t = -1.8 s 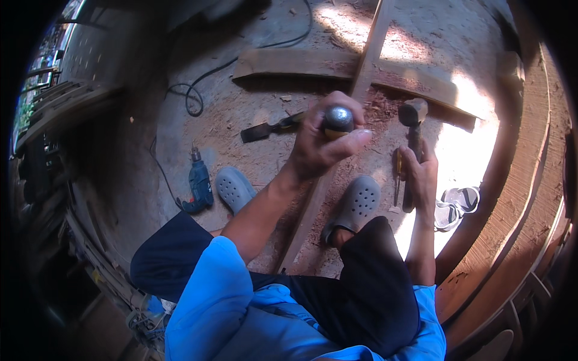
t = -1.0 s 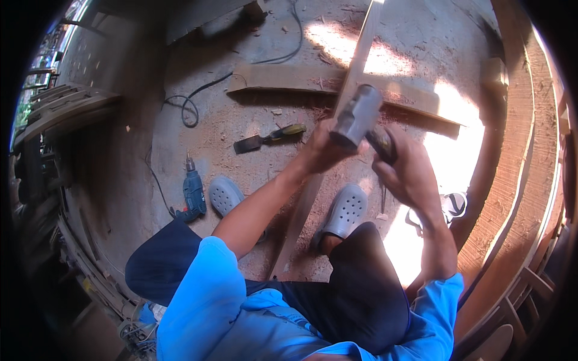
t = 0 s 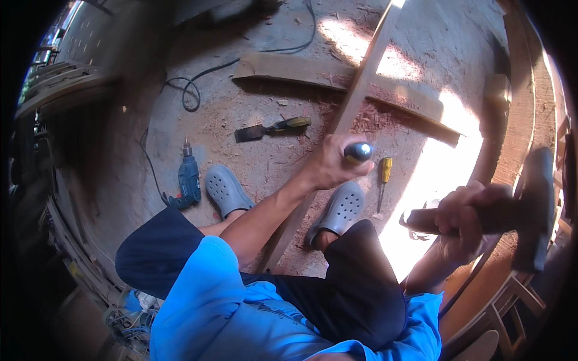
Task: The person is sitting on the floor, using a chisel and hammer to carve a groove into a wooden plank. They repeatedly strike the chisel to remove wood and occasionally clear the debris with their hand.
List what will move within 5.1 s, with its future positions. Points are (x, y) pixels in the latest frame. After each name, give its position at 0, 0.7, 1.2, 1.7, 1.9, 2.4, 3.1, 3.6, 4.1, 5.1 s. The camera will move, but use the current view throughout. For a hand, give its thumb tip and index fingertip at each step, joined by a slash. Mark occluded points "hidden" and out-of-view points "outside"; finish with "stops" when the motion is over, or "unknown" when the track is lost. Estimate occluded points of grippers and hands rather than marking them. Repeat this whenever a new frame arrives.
short steel sledge hammer with wooden handle: (506, 214) (426, 194) (417, 188) (413, 188) (413, 187) (426, 191) (362, 189) (426, 211) (512, 230) (433, 207)
narrow chisel with yellow and black handle: (356, 154) (313, 209) (339, 105) (327, 139) (326, 149) (342, 171) (338, 185) (315, 209) (334, 165) (317, 218)
left hand: (370, 167)/(359, 160) (331, 221)/(323, 218) (355, 119)/(348, 76) (352, 149)/(342, 134) (349, 155)/(339, 143) (362, 181)/(354, 177) (358, 196)/(352, 188) (347, 211)/(340, 204) (355, 183)/(344, 177) (338, 224)/(328, 220)
right hand: (462, 206)/(480, 193) (406, 203)/(408, 197) (393, 200)/(397, 197) (389, 201)/(393, 195) (388, 201)/(393, 194) (396, 202)/(402, 192) (387, 212)/(398, 202) (401, 213)/(407, 213) (483, 214)/(494, 209) (406, 214)/(413, 207)

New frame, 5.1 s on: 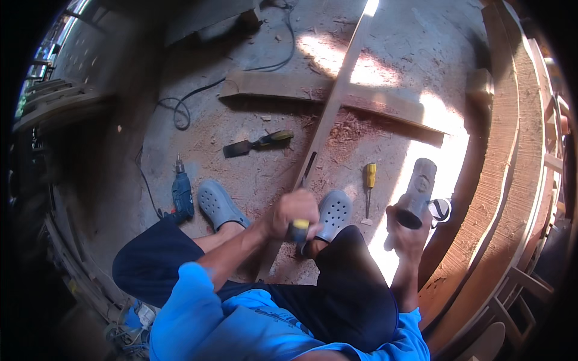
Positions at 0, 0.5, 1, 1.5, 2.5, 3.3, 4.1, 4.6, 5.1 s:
short steel sledge hammer with wooden handle: (415, 200) (443, 247) (364, 188) (355, 163) (353, 164) (356, 164) (414, 182) (504, 202) (338, 172)
narrow chisel with yellow and black handle: (300, 219) (317, 188) (308, 191) (278, 254) (271, 170) (253, 132) (284, 183) (298, 192) (289, 191)
left hand: (321, 224)/(310, 221) (332, 198)/(324, 192) (338, 186)/(328, 181) (305, 266)/(296, 260) (270, 145)/(271, 147) (266, 136)/(265, 137) (311, 181)/(303, 181) (331, 179)/(322, 175) (333, 173)/(323, 165)
right hand: (387, 210)/(394, 203) (383, 216)/(392, 206) (357, 201)/(361, 199) (352, 174)/(359, 172) (349, 175)/(359, 168) (352, 174)/(361, 162) (347, 204)/(360, 165) (436, 244)/(443, 214) (352, 196)/(353, 180)

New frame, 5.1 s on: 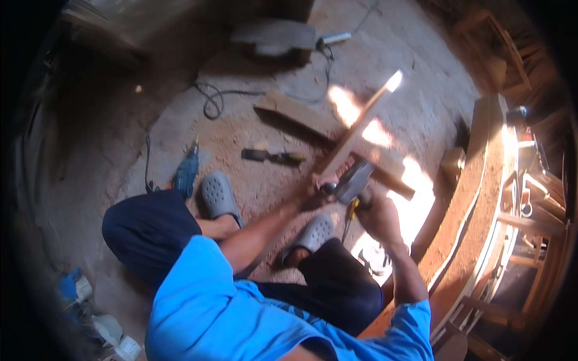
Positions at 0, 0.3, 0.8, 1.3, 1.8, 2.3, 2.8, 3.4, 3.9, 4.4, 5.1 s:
short steel sledge hammer with wooden handle: (357, 187) (414, 204) (339, 218) (339, 218) (337, 218) (336, 218) (350, 217) (385, 197) (336, 180) (331, 183) (453, 194)
narrow chisel with yellow and black handle: (327, 189) (333, 185) (325, 191) (279, 182) stops
wide chisel with worn olive handle: (273, 157) (273, 157) (273, 157) (273, 157) (281, 143) (281, 136) (306, 152) (315, 174) hidden hidden (338, 160)
left hand: (343, 192)/(337, 185) (348, 187)/(341, 183) (337, 203)/(326, 197) (287, 164)/(279, 162) (293, 148)/(288, 139) (262, 102)/(292, 106) (330, 159)/(323, 154) (335, 180)/(327, 177) (324, 192)/(321, 183) (326, 192)/(327, 181) (354, 172)/(338, 174)
right hand: (362, 205)/(365, 194) (386, 207)/(390, 202) (334, 227)/(340, 227) (334, 226)/(340, 223) (333, 226)/(339, 224) (331, 226)/(338, 224) (344, 225)/(346, 225) (371, 212)/(375, 194) (347, 200)/(355, 182) (341, 196)/(346, 182) (420, 199)/(432, 187)

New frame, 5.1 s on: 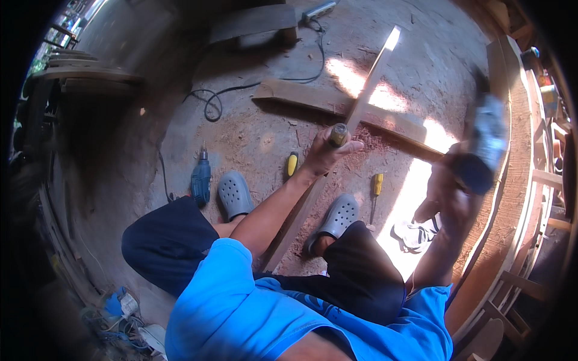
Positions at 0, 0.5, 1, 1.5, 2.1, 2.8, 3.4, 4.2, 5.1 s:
short steel sledge hammer with wooden handle: (474, 158) (504, 173) (471, 158) (371, 169) (367, 188) (365, 184) (361, 182) (367, 169) (367, 169)
narrow chisel with yellow and black handle: (291, 169) (291, 169) (291, 169) (291, 169) (291, 169) (282, 159) (322, 118) (327, 188) (342, 164)
wide chisel with worn olive handle: (338, 136) (337, 151) (349, 134) (335, 174) (276, 127) (262, 136) stops
left hand: (360, 146)/(344, 151) (359, 160)/(346, 157) (366, 149)/(356, 146) (356, 175)/(348, 166) (309, 128)/(298, 116) (298, 157)/(289, 154) (326, 114)/(319, 112) (341, 186)/(338, 177) (352, 163)/(353, 158)
right hand: (432, 169)/(447, 151) (482, 153)/(497, 151) (443, 166)/(447, 150) (368, 186)/(372, 175) (364, 199)/(369, 199) (360, 193)/(368, 188) (356, 191)/(365, 187) (316, 194)/(328, 179) (330, 148)/(339, 160)

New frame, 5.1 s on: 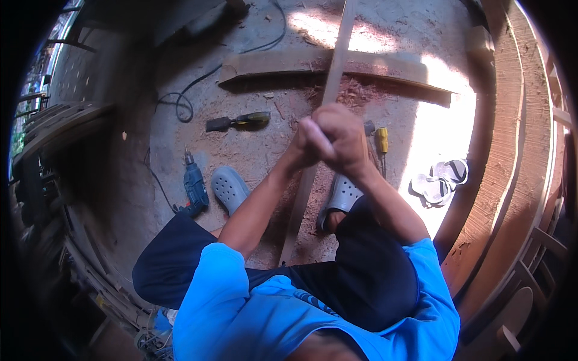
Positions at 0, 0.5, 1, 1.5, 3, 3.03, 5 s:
narrow chisel with yellow and black handle: (323, 140) (329, 119) (335, 91) (327, 103) (331, 105) (331, 101) (314, 181)
left hand: (339, 132)/(339, 124) (353, 113)/(349, 101) (357, 97)/(349, 76) (299, 132)/(298, 127) (323, 186)/(303, 163) (323, 186)/(303, 163) (315, 185)/(306, 163)
right hand: (302, 124)/(319, 135) (309, 88)/(319, 105) (320, 56)/(328, 69) (331, 60)/(325, 77) (317, 72)/(321, 85) (321, 66)/(324, 79) (289, 190)/(300, 183)

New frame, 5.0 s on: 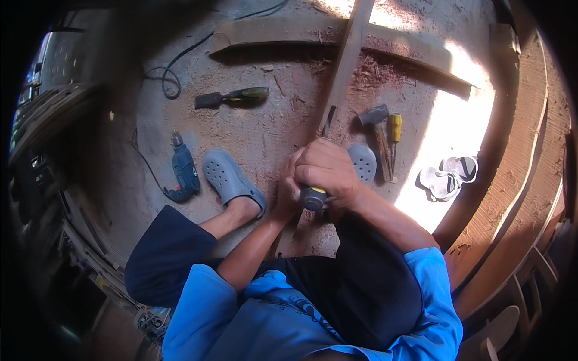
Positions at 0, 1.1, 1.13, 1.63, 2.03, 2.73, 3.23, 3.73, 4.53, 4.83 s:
narrow chisel with yellow and black handle: (318, 176) (360, 95) (358, 93) (348, 74) (339, 153) (317, 168) (343, 136) (349, 74) (343, 84) (343, 81)
left hand: (319, 178)/(309, 151) (328, 178)/(307, 151) (328, 179)/(307, 151) (327, 174)/(306, 147) (326, 174)/(307, 148) (324, 180)/(311, 151) (324, 173)/(305, 147) (321, 170)/(300, 145) (324, 172)/(302, 147) (327, 168)/(303, 141)
right hand: (290, 193)/(303, 185) (348, 74)/(357, 81) (350, 67)/(358, 74) (343, 32)/(343, 45) (303, 144)/(316, 140) (307, 193)/(308, 181) (321, 105)/(332, 105) (334, 36)/(339, 52) (350, 35)/(340, 58) (362, 43)/(335, 60)

